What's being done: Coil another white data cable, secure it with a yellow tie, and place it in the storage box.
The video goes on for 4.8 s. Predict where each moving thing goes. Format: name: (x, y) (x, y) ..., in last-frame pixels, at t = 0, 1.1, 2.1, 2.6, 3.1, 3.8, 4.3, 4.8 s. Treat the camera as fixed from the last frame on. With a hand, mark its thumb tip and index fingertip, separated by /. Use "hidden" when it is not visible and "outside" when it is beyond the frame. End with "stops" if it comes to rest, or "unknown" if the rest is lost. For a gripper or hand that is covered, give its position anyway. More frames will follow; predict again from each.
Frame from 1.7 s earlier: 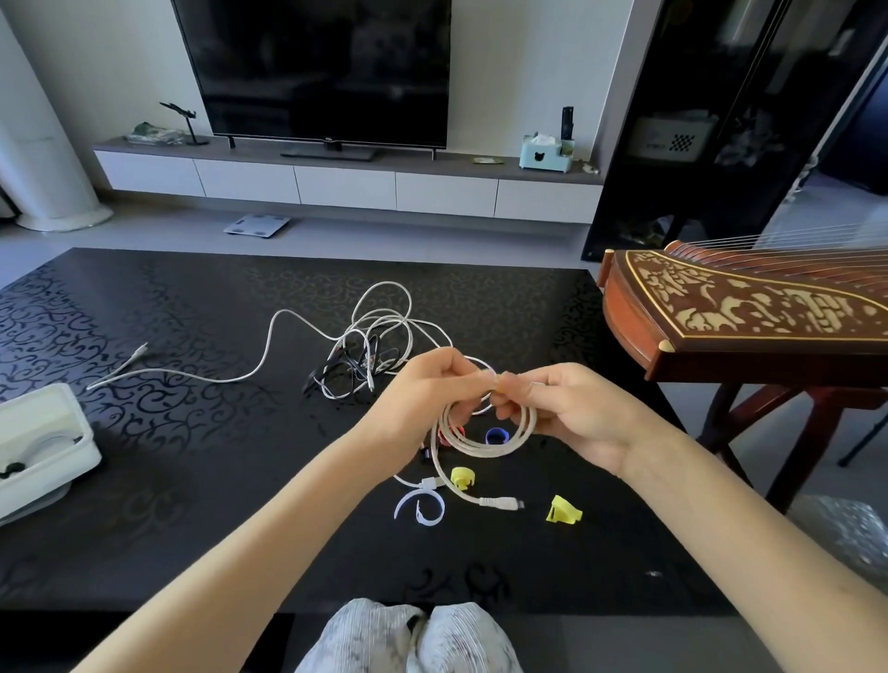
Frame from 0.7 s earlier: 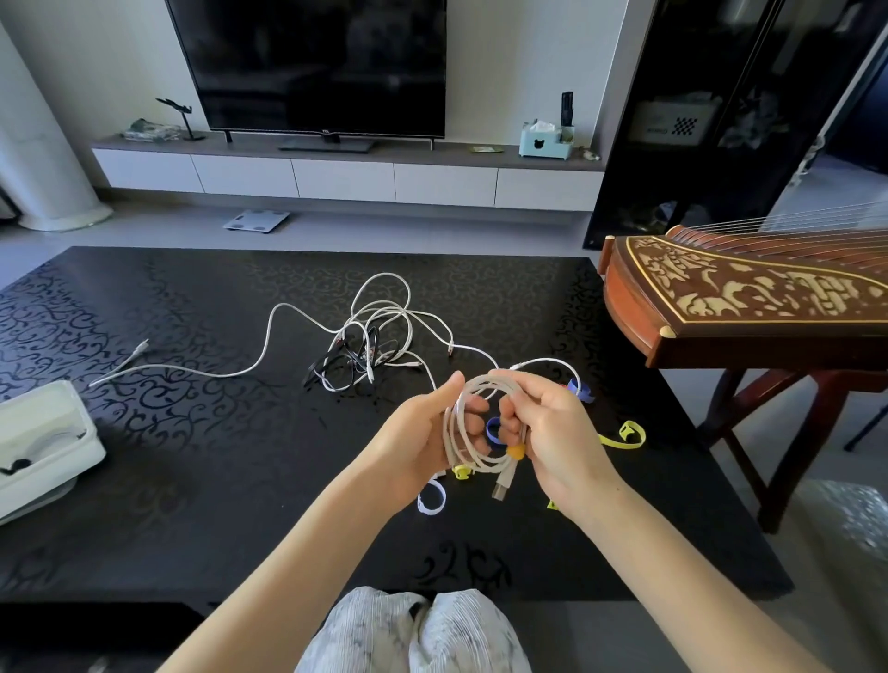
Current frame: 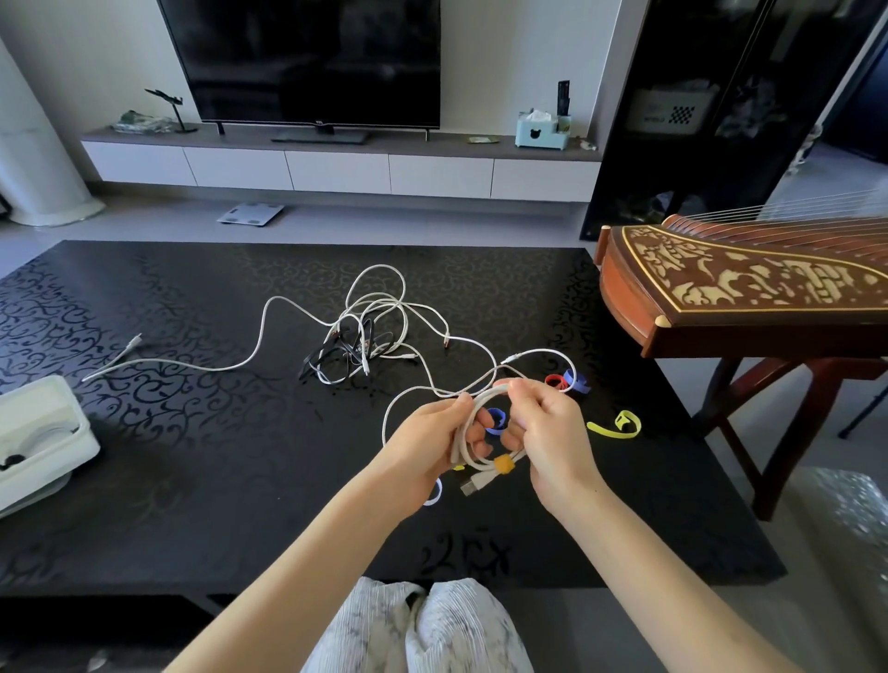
white data cable with orange tie: (490, 432) (442, 471) (453, 463) (454, 402) (466, 401) (474, 378) (469, 376) (453, 368)
yellow cable tie: hidden (447, 400) (452, 406) (450, 403) (479, 407) (483, 417) (477, 414) (453, 395)
left hand: (472, 393)/(494, 425) (441, 407)/(439, 441) (471, 406)/(470, 441) (427, 371)/(447, 340) (459, 388)/(468, 421) (446, 368)/(437, 406) (451, 359)/(476, 366) (424, 341)/(446, 357)
right hand: (513, 378)/(487, 385) (452, 409)/(434, 420) (441, 362)/(426, 366) (459, 402)/(474, 346) (490, 397)/(482, 379) (477, 382)/(505, 355) (467, 381)/(488, 353) (468, 450)/(469, 425)

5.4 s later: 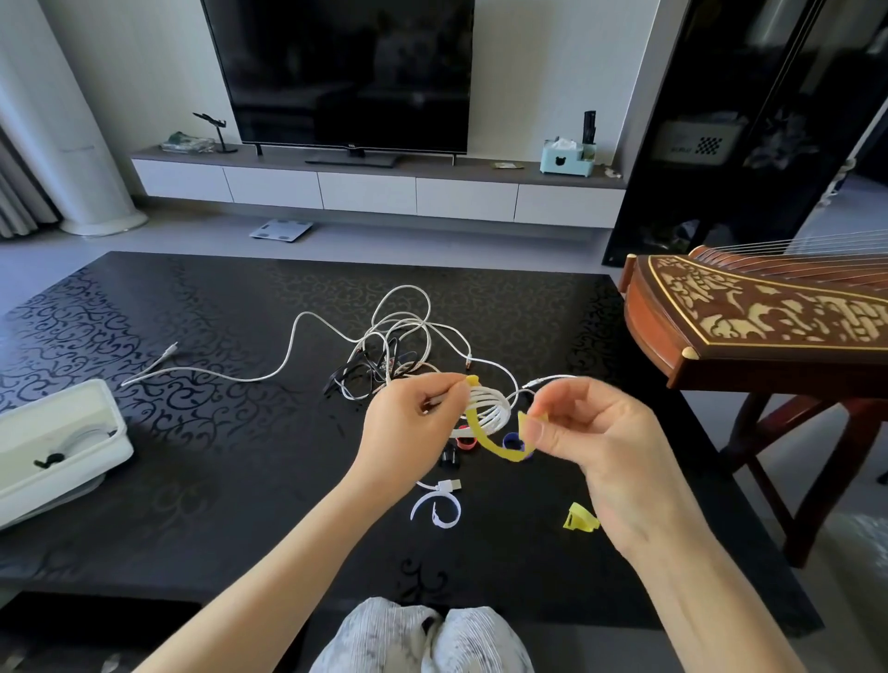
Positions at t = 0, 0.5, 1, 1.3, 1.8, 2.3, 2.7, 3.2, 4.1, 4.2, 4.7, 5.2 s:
white data cable with orange tie: (484, 411) (501, 425) (490, 467) (494, 502) (495, 483) (480, 470) (486, 461) (463, 456) (505, 451) (499, 455) (465, 461) (476, 475)
yellow cable tie: (493, 444) (488, 426) (478, 461) (507, 444) (489, 412) (492, 400) (488, 399) (478, 437) (498, 417) (492, 413) (472, 419) (458, 425)
left hand: (460, 381)/(483, 389) (481, 394)/(489, 428) (477, 432)/(491, 447) (476, 478)/(474, 507) (475, 442)/(446, 494) (467, 422)/(477, 450) (481, 439)/(468, 459) (469, 407)/(462, 447) (487, 434)/(489, 462) (487, 427)/(487, 464) (465, 407)/(465, 443) (477, 427)/(469, 454)
right hand: (512, 432)/(526, 407) (495, 385)/(495, 372) (493, 419)/(489, 426) (526, 378)/(515, 386) (500, 336)/(489, 347) (522, 329)/(508, 333) (504, 330)/(491, 335) (494, 440)/(486, 452) (475, 408)/(472, 356) (476, 400)/(474, 364) (468, 485)/(465, 432) (499, 424)/(481, 409)

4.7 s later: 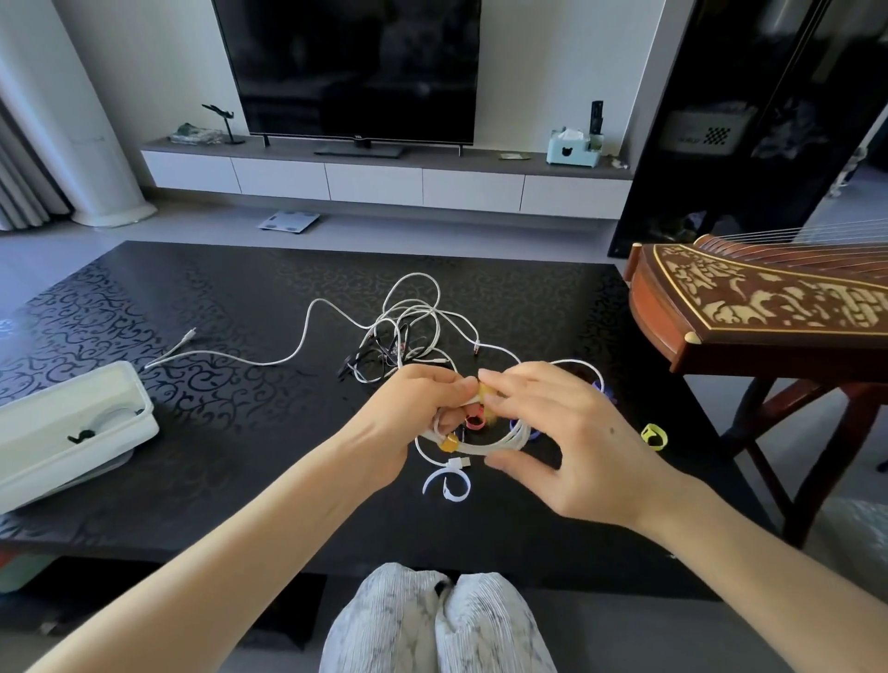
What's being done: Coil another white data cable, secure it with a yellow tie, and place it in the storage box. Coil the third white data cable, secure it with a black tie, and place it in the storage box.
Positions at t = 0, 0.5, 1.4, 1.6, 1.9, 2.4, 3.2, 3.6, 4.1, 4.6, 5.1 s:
white data cable with orange tie: (479, 429) (488, 442) (438, 446) (382, 425) (159, 395) (32, 437) (153, 499) (153, 499) (153, 499) (153, 499) hidden
yellow cable tie: (484, 393) (471, 399) (450, 409) (394, 389) (144, 370) (4, 433) (127, 519) (127, 519) (127, 519) (127, 519) hidden
white plastic storage box: (67, 432) (67, 432) (67, 432) (67, 432) (67, 432) (67, 432) (14, 442) (119, 465) (159, 419) stops
white USB data cable: (497, 350) (497, 350) (497, 350) (497, 350) (497, 350) (497, 350) (497, 350) (497, 350) (497, 350) (453, 342) (414, 248)
left hand: (478, 380)/(478, 413) (489, 400)/(482, 422) (440, 394)/(433, 429) (357, 397)/(366, 392) (106, 393)/(117, 397) outside/(0, 430) (108, 436)/(104, 427) (222, 416)/(228, 412) (381, 408)/(368, 421) (439, 337)/(444, 350) (356, 161)/(374, 141)
right hand: (482, 449)/(478, 403) (510, 396)/(493, 382) (445, 408)/(428, 364) (367, 408)/(378, 371) (267, 402)/(264, 396) (241, 430)/(230, 437) (279, 423)/(266, 431) (355, 429)/(344, 434) (493, 424)/(488, 418) (459, 339)/(453, 335) (442, 295)/(432, 313)

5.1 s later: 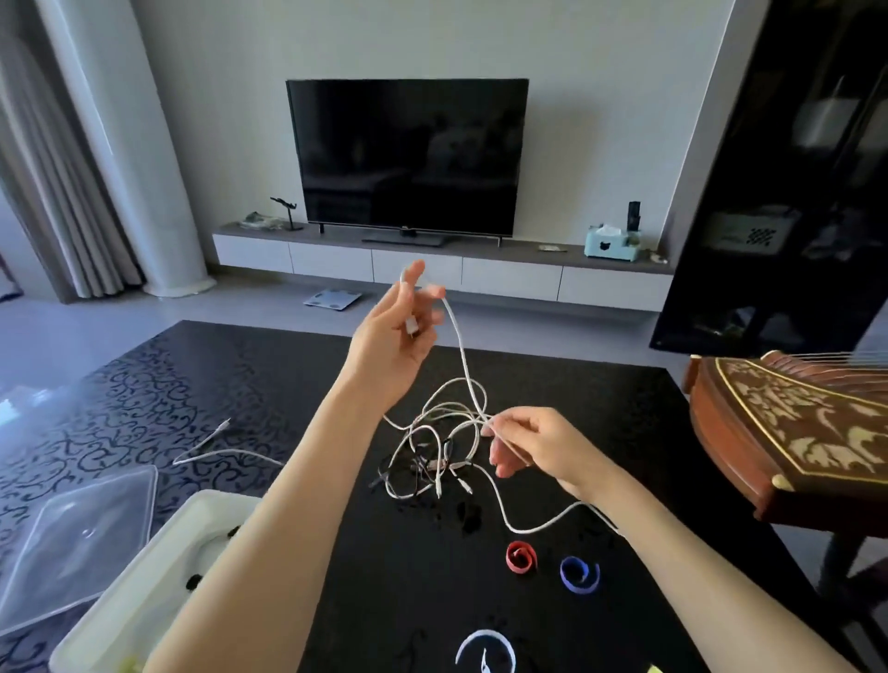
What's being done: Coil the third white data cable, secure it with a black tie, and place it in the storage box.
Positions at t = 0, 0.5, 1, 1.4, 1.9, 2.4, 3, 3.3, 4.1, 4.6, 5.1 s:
white USB data cable: (465, 368) (476, 347) (476, 314) (457, 293) (411, 304) (435, 338) (408, 302) (395, 301) (447, 353) (444, 341) (452, 364)
left hand: (413, 284)/(433, 265) (454, 346)/(486, 304) (447, 295)/(482, 327) (402, 235)/(450, 228) (429, 269)/(447, 283) (413, 287)/(420, 323) (369, 252)/(396, 260) (360, 237)/(380, 271) (433, 302)/(439, 350) (413, 291)/(414, 332) (413, 324)/(430, 366)
right hand: (492, 419)/(480, 438) (485, 335)/(477, 344) (479, 280)/(479, 274) (472, 351)/(466, 342) (431, 365)/(430, 379) (452, 316)/(451, 311) (455, 331)/(441, 349) (440, 391)/(439, 401) (458, 308)/(463, 290) (475, 328)/(442, 334) (478, 338)/(470, 381)

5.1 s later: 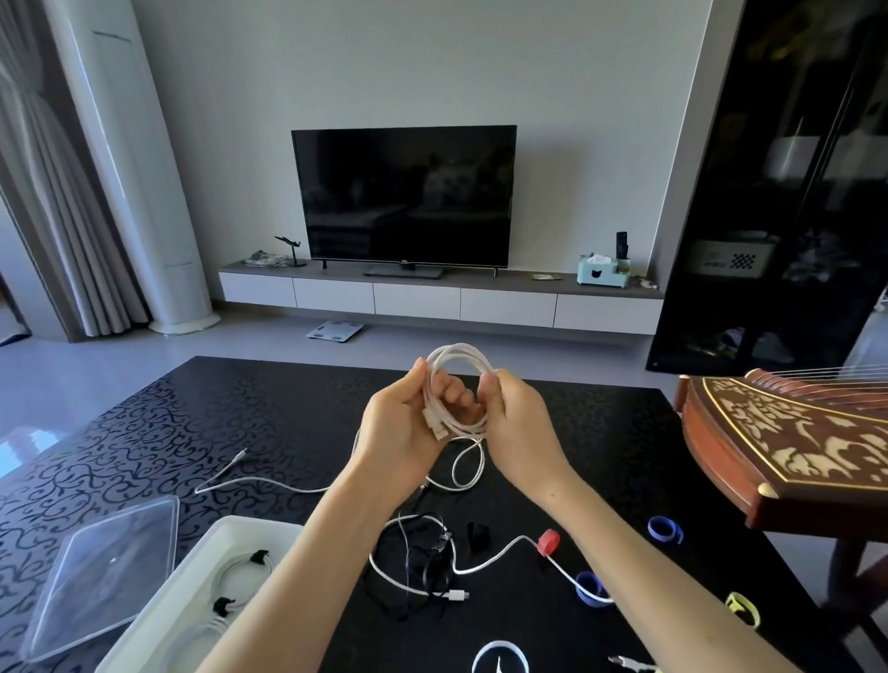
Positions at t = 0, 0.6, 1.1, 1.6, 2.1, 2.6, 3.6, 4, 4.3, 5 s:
white USB data cable: (459, 391) (490, 511) (445, 565) (466, 570) (505, 559) (521, 591) (524, 591) (521, 590) (516, 584) (526, 596)
pale lavender cable tie: (501, 656) (501, 656) (504, 667) (542, 613) (525, 563) (531, 535) (543, 575) (542, 571) (537, 572) (543, 567)
left hand: (426, 357)/(444, 392) (485, 454)/(488, 483) (425, 515)/(422, 549) (445, 537)/(445, 559) (485, 512)/(475, 553) (499, 539)/(509, 562) (519, 561)/(536, 583) (513, 564)/(529, 591) (514, 565)/(522, 582) (518, 577)/(525, 614)
right hand: (482, 367)/(477, 405) (492, 478)/(505, 488) (509, 670)/(522, 651) (555, 578)/(553, 598) (545, 533)/(539, 550) (540, 540)/(528, 539) (555, 560)/(544, 535) (552, 560)/(541, 539) (547, 555)/(536, 538) (545, 523)/(541, 537)

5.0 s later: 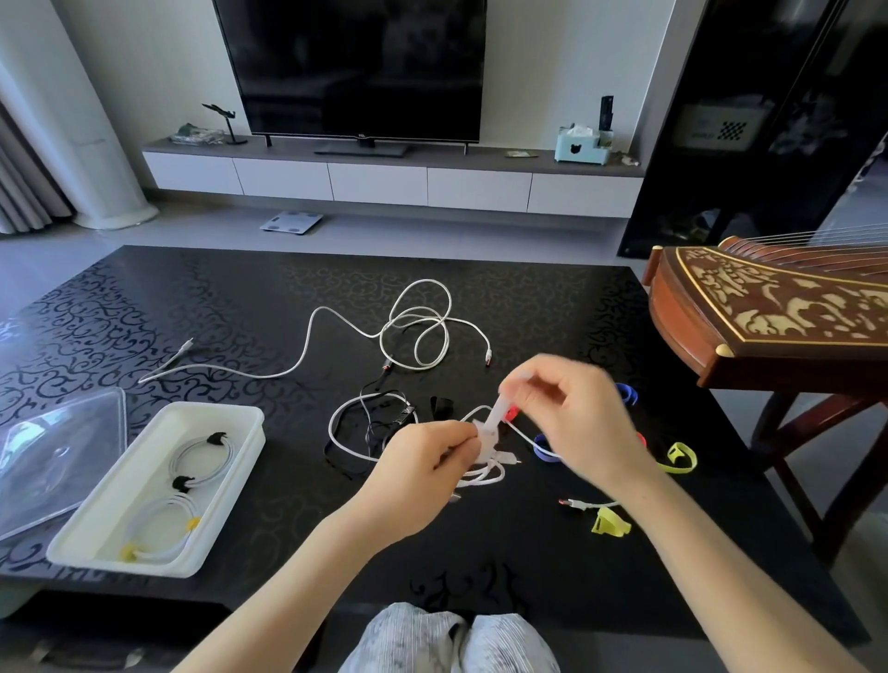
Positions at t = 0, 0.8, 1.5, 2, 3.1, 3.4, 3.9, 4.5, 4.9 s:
white USB data cable: (480, 452) (515, 466) (491, 468) (501, 473) (501, 440) (511, 465) (519, 465) (515, 454) (514, 462)
pale lavender cable tie: (494, 420) (526, 377) (485, 420) (505, 425) (492, 362) (531, 391) (542, 408) (515, 443) (502, 454)
left hand: (473, 436)/(478, 468) (506, 418)/(478, 476) (496, 398)/(507, 428) (507, 409)/(507, 446) (500, 402)/(478, 402) (528, 416)/(497, 435) (508, 399)/(501, 442) (502, 393)/(499, 424) (512, 408)/(512, 441)
right hand: (501, 383)/(496, 397) (543, 308)/(535, 326) (515, 377)/(500, 385) (529, 383)/(514, 399) (528, 390)/(501, 384) (515, 382)/(496, 402) (532, 391)/(513, 403) (504, 424)/(506, 380) (506, 435)/(491, 407)

